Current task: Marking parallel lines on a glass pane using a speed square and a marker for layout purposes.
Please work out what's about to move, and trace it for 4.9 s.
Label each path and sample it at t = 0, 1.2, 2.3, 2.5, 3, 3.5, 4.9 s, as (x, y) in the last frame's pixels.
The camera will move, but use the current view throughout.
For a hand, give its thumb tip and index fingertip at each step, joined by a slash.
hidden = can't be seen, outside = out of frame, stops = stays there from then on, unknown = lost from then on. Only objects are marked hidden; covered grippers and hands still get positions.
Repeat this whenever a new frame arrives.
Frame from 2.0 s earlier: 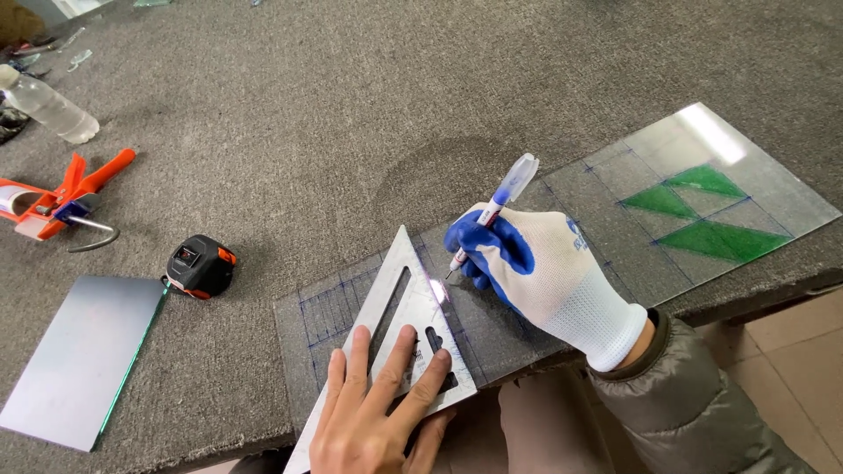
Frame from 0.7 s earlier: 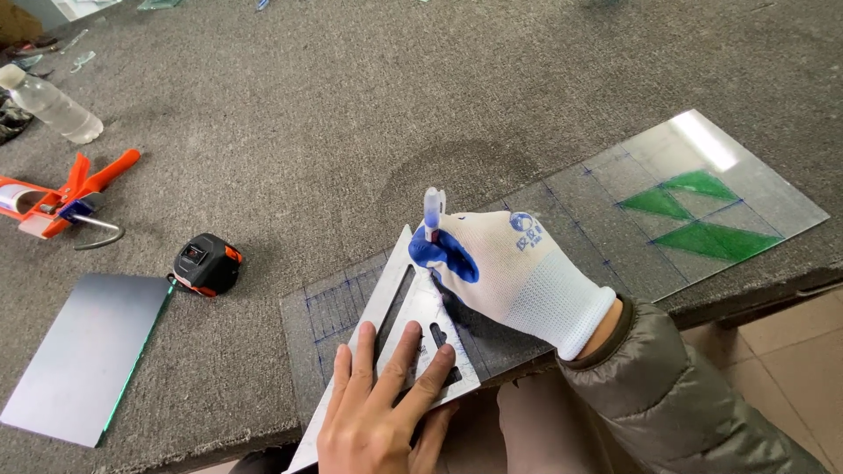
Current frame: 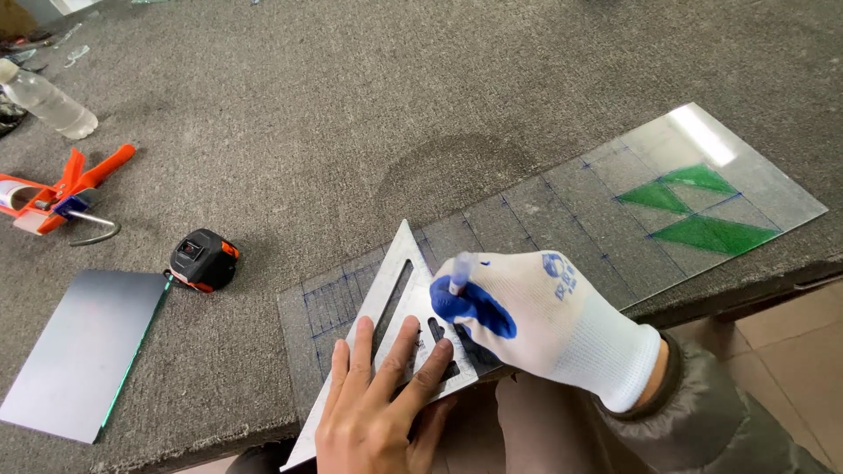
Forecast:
silver triangular speed square: (395, 340) (335, 368) (357, 363) (353, 377) (357, 379) (359, 376) (352, 381)
white and blue marker pen: (456, 295) (600, 201) (586, 219) (604, 183) (544, 223) (542, 227) (417, 249)
left hand: (454, 391)/(446, 345) (388, 440)/(383, 387) (408, 438)/(394, 371) (416, 448)/(395, 374) (423, 439)/(403, 372) stops
right hand: (458, 311)/(444, 300) (586, 214)/(549, 240) (593, 226)/(582, 207) (575, 191)/(534, 217) (524, 226)/(489, 252) (525, 232)/(492, 251) (422, 277)/(411, 283)

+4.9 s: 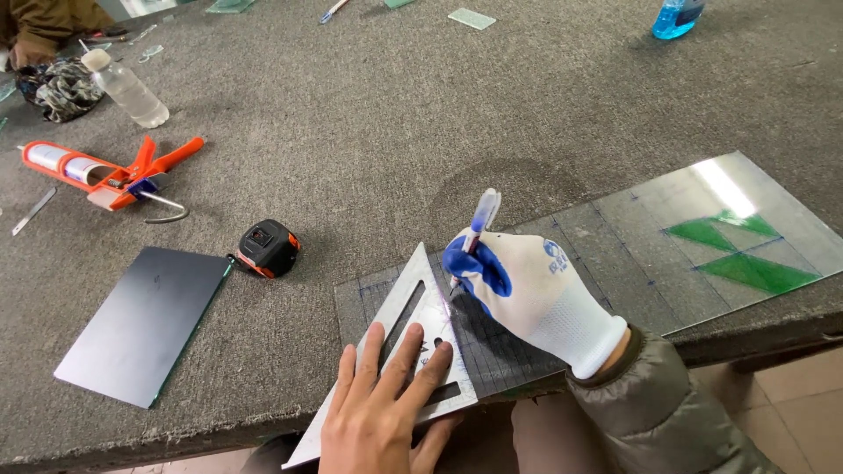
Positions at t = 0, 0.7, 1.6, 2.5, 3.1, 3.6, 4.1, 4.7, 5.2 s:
white and blue marker pen: (472, 241) (445, 253) (447, 255) (475, 343) (557, 296) (565, 279) (561, 281) (561, 283) (500, 246)
left hand: (456, 413)/(447, 346) (453, 418)/(447, 346) (456, 419)/(449, 349) (460, 412)/(450, 348) (451, 417)/(447, 350) (433, 422)/(435, 355) (444, 417)/(440, 353) stops
right hand: (473, 266)/(463, 270) (450, 270)/(436, 257) (453, 274)/(434, 241) (477, 367)/(462, 348) (536, 317)/(509, 337) (551, 285)/(521, 319) (546, 288)/(517, 322) (544, 288)/(515, 323) (481, 265)/(463, 274)

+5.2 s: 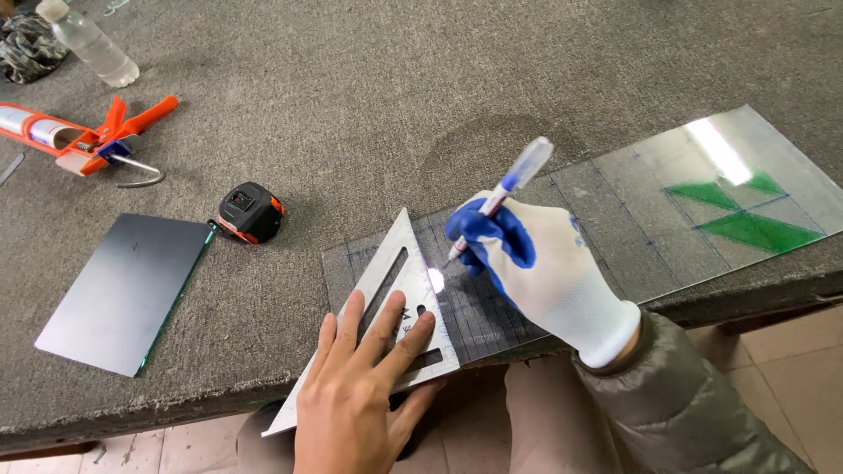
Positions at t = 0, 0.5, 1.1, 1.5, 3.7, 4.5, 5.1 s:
white and blue marker pen: (494, 204) (446, 211) (440, 229) (459, 285) hidden (507, 168) (450, 218)
right hand: (473, 225)/(454, 236) (440, 228)/(439, 239) (442, 248)/(433, 238) (462, 313)/(449, 295) (713, 353)/(752, 306) (486, 179)/(463, 214) (440, 244)/(422, 240)

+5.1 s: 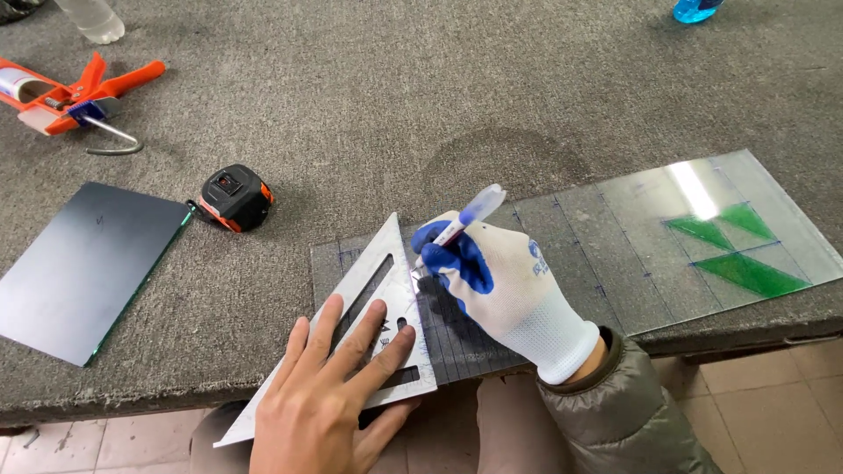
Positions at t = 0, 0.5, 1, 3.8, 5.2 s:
silver triangular speed square: (361, 332) (362, 332) (362, 334) (361, 319) (341, 341)
white and blue marker pen: (453, 230) (448, 232) (454, 226) (544, 256) (541, 249)
left hand: (410, 401)/(411, 332) (409, 400)/(412, 333) (409, 403)/(412, 332) (359, 354)/(383, 348) (388, 411)/(394, 343)
right hand: (441, 257)/(421, 251) (441, 260)/(429, 246) (458, 261)/(428, 240) (528, 293)/(490, 281) (518, 266)/(491, 285)

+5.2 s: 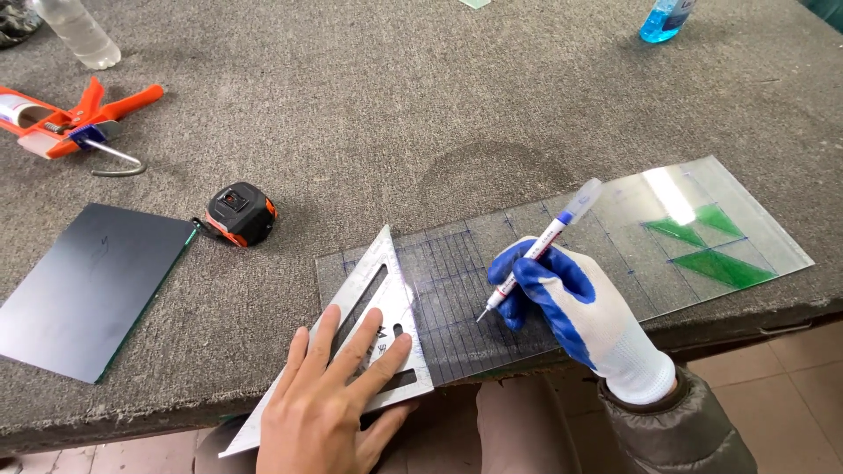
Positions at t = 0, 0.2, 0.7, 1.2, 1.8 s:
white and blue marker pen: (540, 246) (502, 230) (422, 233) (424, 266) (446, 352)
right hand: (521, 262)/(496, 282) (476, 258)/(457, 264) (416, 257)/(417, 263) (430, 293)/(417, 287) (447, 374)/(435, 371)

